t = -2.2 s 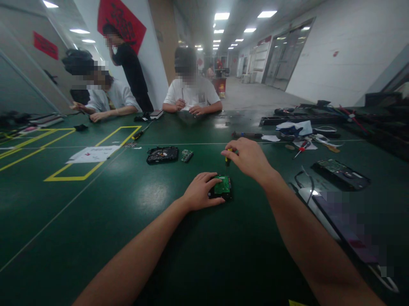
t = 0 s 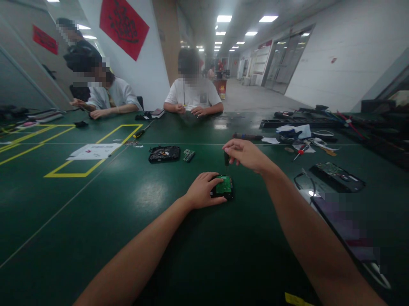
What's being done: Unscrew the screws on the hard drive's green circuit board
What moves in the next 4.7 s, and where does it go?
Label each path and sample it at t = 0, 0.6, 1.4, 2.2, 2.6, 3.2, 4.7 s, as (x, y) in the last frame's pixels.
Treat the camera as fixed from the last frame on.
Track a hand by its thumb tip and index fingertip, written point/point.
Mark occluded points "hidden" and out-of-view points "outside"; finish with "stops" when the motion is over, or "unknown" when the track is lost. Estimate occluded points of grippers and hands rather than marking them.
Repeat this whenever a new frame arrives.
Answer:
right hand: (225, 150)/(223, 151) (229, 152)/(225, 154) (230, 155)/(229, 157) (233, 152)/(229, 154) (230, 152)/(231, 155) (233, 151)/(228, 153) (229, 150)/(230, 155)

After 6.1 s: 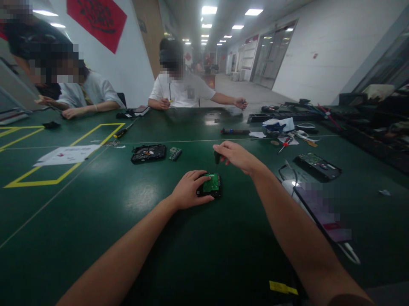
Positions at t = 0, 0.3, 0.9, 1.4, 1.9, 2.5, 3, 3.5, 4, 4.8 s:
right hand: (213, 146)/(217, 153) (214, 148)/(212, 153) (215, 150)/(212, 152) (213, 150)/(216, 150) (217, 149)/(209, 151) (216, 149)/(215, 150) (212, 150)/(216, 149) (214, 147)/(211, 150) (214, 148)/(210, 151) (215, 146)/(213, 149)

